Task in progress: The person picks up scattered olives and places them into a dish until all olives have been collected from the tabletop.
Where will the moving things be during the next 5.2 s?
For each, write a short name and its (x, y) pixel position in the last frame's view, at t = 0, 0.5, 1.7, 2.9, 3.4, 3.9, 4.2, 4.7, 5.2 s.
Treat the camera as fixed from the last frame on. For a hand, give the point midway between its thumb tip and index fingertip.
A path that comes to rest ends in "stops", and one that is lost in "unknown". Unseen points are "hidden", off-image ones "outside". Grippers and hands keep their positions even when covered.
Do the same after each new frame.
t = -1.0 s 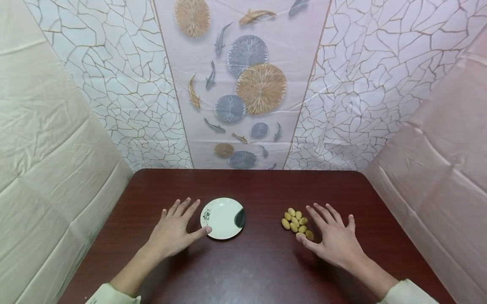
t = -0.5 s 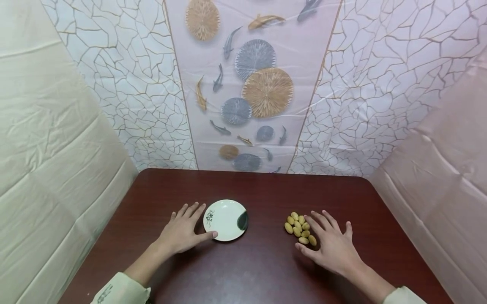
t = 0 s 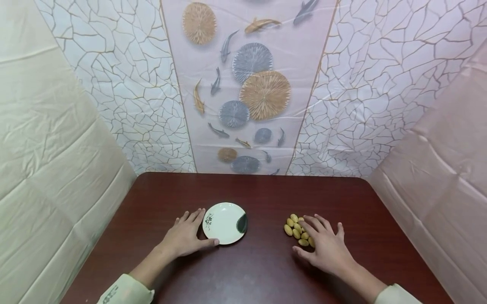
yellow olive: (288, 230) (288, 230) (288, 230) (282, 228) (273, 225) (261, 222) (255, 221) (244, 221) (234, 222)
right hand: (300, 233) (298, 233) (292, 233) (288, 228) (279, 226) (266, 223) (259, 221) (248, 222) (239, 223)

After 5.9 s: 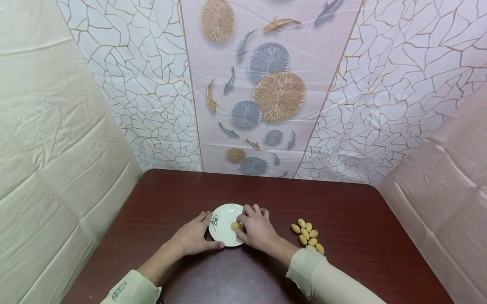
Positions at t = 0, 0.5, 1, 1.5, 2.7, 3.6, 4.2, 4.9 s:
yellow olive: (296, 229) (296, 229) (296, 229) hidden (296, 229) (297, 229) (286, 223) (265, 223)
right hand: (241, 226) (243, 225) (254, 229) (273, 230) (295, 227) (298, 229) (288, 224) (267, 223)

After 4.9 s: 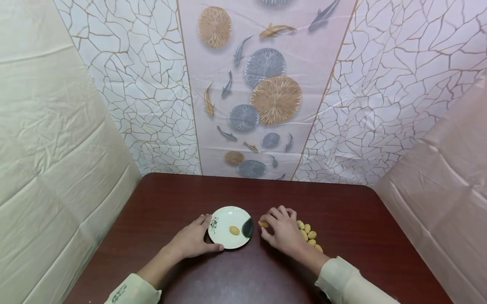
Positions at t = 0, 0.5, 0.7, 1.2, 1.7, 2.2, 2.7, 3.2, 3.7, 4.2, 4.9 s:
yellow olive: (263, 224) (253, 225) (250, 225) (244, 225) stops
right hand: (266, 224) (255, 226) (252, 227) (246, 226) (244, 225) (243, 224) (249, 224) (259, 229) (274, 231) (284, 233) (295, 237)

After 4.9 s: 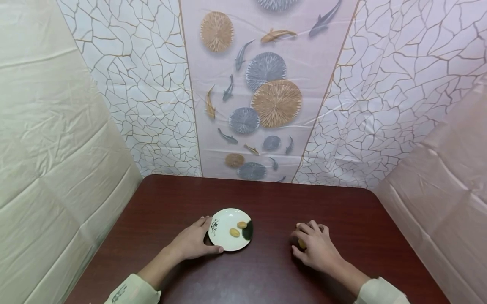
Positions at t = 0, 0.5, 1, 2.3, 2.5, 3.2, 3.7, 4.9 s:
yellow olive: (302, 243) (302, 243) (302, 244) (280, 233) (274, 233) (256, 231) (247, 232) (244, 230)
right hand: (295, 239) (300, 242) (301, 243) (281, 234) (276, 233) (258, 233) (250, 235) (246, 230)

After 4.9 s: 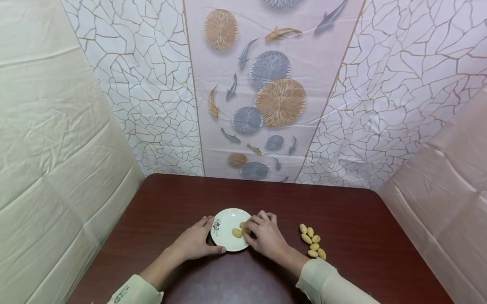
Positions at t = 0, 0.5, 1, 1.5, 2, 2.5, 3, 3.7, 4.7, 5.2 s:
yellow olive: (303, 228) (303, 228) (303, 228) (303, 228) (303, 228) (303, 228) (303, 228) (303, 229) (287, 228) (271, 228)
right hand: (248, 231) (251, 229) (264, 229) (277, 230) (287, 230) (294, 230) (301, 229) (303, 228) (288, 228) (273, 228)

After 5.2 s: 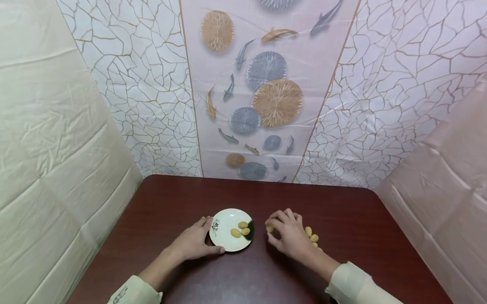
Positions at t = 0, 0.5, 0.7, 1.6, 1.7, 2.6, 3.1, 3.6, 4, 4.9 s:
yellow olive: (269, 228) (254, 231) (250, 234) (242, 238) stops
right hand: (271, 228) (256, 231) (252, 234) (244, 237) (244, 236) (248, 232) (263, 231) (277, 232) (285, 232) (301, 234)

